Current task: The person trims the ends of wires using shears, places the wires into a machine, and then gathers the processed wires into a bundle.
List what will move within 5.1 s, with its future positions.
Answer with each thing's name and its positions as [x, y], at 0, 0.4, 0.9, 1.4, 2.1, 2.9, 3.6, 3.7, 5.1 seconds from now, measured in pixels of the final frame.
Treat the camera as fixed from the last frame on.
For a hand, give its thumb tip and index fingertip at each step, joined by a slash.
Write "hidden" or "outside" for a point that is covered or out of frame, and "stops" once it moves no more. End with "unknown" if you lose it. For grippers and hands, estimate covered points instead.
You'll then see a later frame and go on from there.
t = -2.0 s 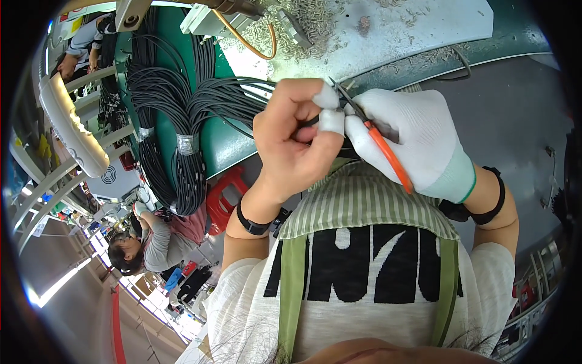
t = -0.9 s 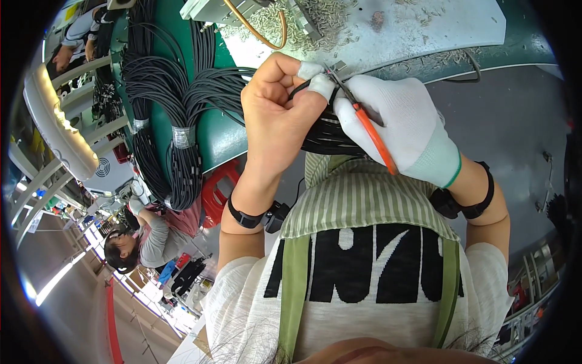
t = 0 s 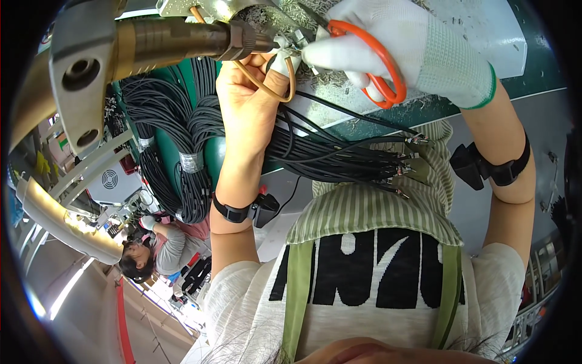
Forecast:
orange-handled shears: [359, 41] [354, 29] [342, 32] [344, 34] [457, 76] [453, 45] [453, 65] [453, 64] [537, 161]
bunch of black cables: [296, 147] [296, 147] [296, 147] [296, 147] [276, 135] [163, 88] stops
bunch of black cables: [206, 75] [206, 75] [206, 75] [206, 75] [206, 75] [206, 75] [206, 75] [206, 75] [234, 110]
left hand: [288, 59]/[275, 46] [283, 56]/[283, 48] [289, 60]/[285, 56] [288, 66]/[278, 57] [301, 161]/[301, 128] [125, 159]/[125, 163] [186, 110]/[190, 103] [194, 88]/[191, 81] [359, 178]/[385, 150]
right hand: [321, 56]/[349, 66] [316, 37]/[344, 59] [307, 40]/[333, 60] [311, 39]/[332, 62] [428, 72]/[431, 79] [441, 21]/[436, 28] [444, 45]/[436, 43] [445, 45]/[436, 43] [540, 161]/[521, 96]

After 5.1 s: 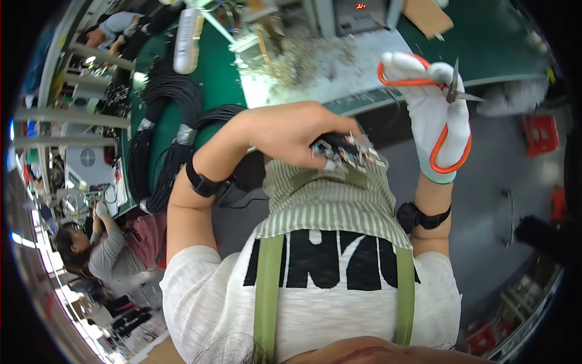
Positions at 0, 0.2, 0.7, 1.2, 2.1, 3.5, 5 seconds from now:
orange-handled shears: [441, 96] [342, 153] [361, 120] [359, 143] [370, 146] [339, 140] [338, 141]
bunch of black cables: [235, 115] [232, 122] [243, 137] [244, 134] [245, 129] [231, 120] [234, 126]
left hand: [326, 164]/[347, 146] [334, 169]/[350, 160] [338, 152]/[331, 142] [326, 141]/[327, 132] [322, 152]/[337, 140] [312, 123]/[308, 111] [305, 121]/[303, 116]
right hand: [442, 93]/[417, 67] [351, 124]/[345, 102] [346, 120]/[348, 124] [345, 128]/[352, 123] [346, 133]/[346, 150] [343, 136]/[343, 120] [327, 136]/[333, 134]

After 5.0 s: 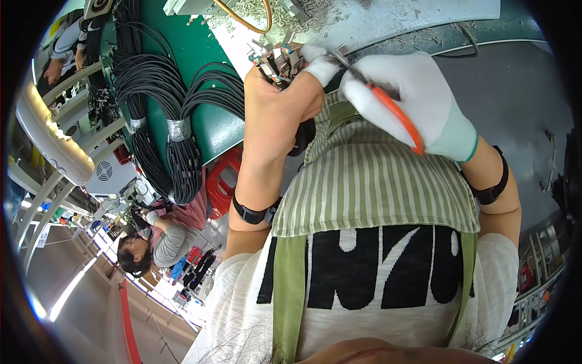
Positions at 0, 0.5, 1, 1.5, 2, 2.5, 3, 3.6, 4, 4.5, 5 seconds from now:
orange-handled shears: [377, 93] [364, 7] [358, 4] outside [359, 1] outside outside outside [353, 73] [385, 44] [421, 84]
bunch of black cables: [227, 91] [283, 109] [278, 110] [284, 109] [283, 110] [287, 109] [292, 110] [291, 106] [224, 83] [216, 83] [223, 81]
left hand: [319, 69]/[313, 63] [280, 15]/[271, 28] [287, 18]/[284, 24] [292, 18]/[286, 18] [291, 14]/[289, 24] [289, 10]/[288, 20] [295, 7]/[292, 19] [275, 8]/[285, 18] [335, 93]/[336, 66] [339, 103]/[328, 75] [330, 100]/[339, 71]
right hand: [359, 89]/[366, 79] [316, 3]/[331, 11] outside/[322, 17] outside/[327, 10] outside/[324, 16] outside/[331, 14] outside/[335, 8] outside/[362, 15] [342, 62]/[341, 52] [351, 35]/[356, 27] [375, 62]/[381, 84]

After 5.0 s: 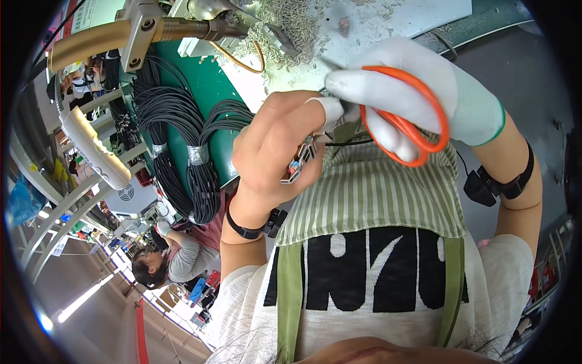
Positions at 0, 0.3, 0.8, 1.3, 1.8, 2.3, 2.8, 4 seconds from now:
orange-handled shears: [393, 105] [348, 116] [363, 124] [346, 119] [349, 42] [334, 39] [334, 40] [363, 115]
bunch of black cables: [235, 116] [254, 118] [259, 123] [258, 116] [292, 138] [288, 139] [293, 141] [260, 116]
left hand: [324, 127]/[323, 103] [307, 115]/[287, 89] [307, 104]/[285, 89] [308, 103]/[288, 86] [277, 62]/[278, 64] [288, 61]/[280, 69] [287, 67]/[281, 72] [300, 120]/[302, 96]
right hand: [349, 93]/[360, 109] [337, 121]/[327, 88] [353, 120]/[350, 101] [336, 105]/[339, 91] [325, 46]/[348, 48] [298, 38]/[315, 55] [301, 43]/[317, 58] [334, 97]/[346, 73]

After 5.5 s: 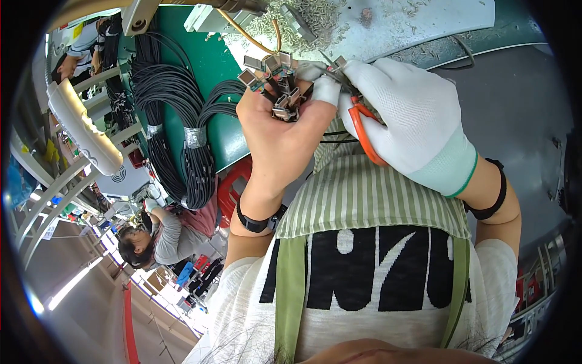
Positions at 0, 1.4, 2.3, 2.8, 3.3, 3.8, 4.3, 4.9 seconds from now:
orange-handled shears: [357, 107] [355, 27] [394, 61] [389, 63] [388, 101] [374, 105] [372, 106] [387, 20]
bunch of black cables: [277, 96] [302, 132] [241, 105] [267, 90] [274, 114] [266, 95] [277, 90] [299, 135]
single black cable: hidden hidden hidden [330, 89] [337, 110] [300, 85] [309, 83] hidden
left hand: [326, 90]/[313, 76] [310, 54]/[304, 57] [311, 101]/[316, 112] [328, 106]/[326, 81] [329, 113]/[319, 85] [319, 88]/[297, 59] [330, 81]/[310, 63] [293, 57]/[290, 61]
right hand: [355, 93]/[358, 77] [321, 24]/[344, 49] [379, 53]/[385, 41] [357, 69]/[369, 63] [345, 108]/[351, 98] [374, 97]/[369, 74] [359, 98]/[360, 82] [360, 10]/[378, 21]

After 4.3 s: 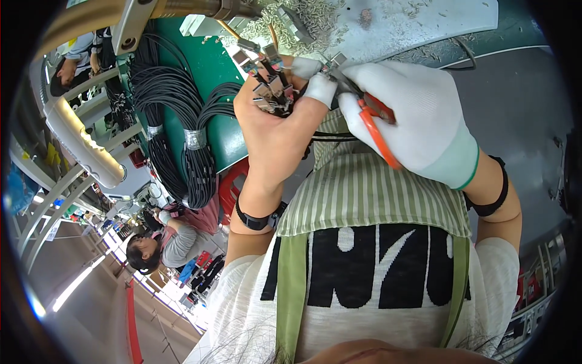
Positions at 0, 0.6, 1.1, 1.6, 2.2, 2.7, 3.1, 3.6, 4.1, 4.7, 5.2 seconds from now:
orange-handled shears: [366, 111] [381, 25] [357, 3] [349, 14] [328, 22] [354, 25] [357, 25] [385, 53] [344, 22] stops
bunch of black cables: [273, 96] [295, 138] [294, 112] [294, 119] [282, 120] [284, 131] [286, 128] [293, 155] [284, 126] stops
single black cable: [304, 88] hidden hidden hidden hidden [310, 86] [329, 83] [333, 75] [304, 94] [306, 91] [307, 90]
left hand: [324, 86]/[305, 68] [288, 62]/[286, 66] [292, 22]/[289, 29] [291, 34]/[290, 42] [275, 37]/[280, 46] [274, 43]/[296, 50] [291, 43]/[310, 54] [318, 90]/[325, 87] [283, 39]/[286, 39] [291, 42]/[285, 40] [291, 37]/[287, 40]
right hand: [352, 103]/[353, 87] [354, 16]/[373, 26] outside/[335, 16] [313, 14]/[330, 32] [304, 23]/[319, 27] [326, 23]/[353, 36] [328, 14]/[348, 32] [355, 30]/[359, 53] [306, 18]/[326, 31] [304, 17]/[326, 36] [307, 17]/[323, 37]

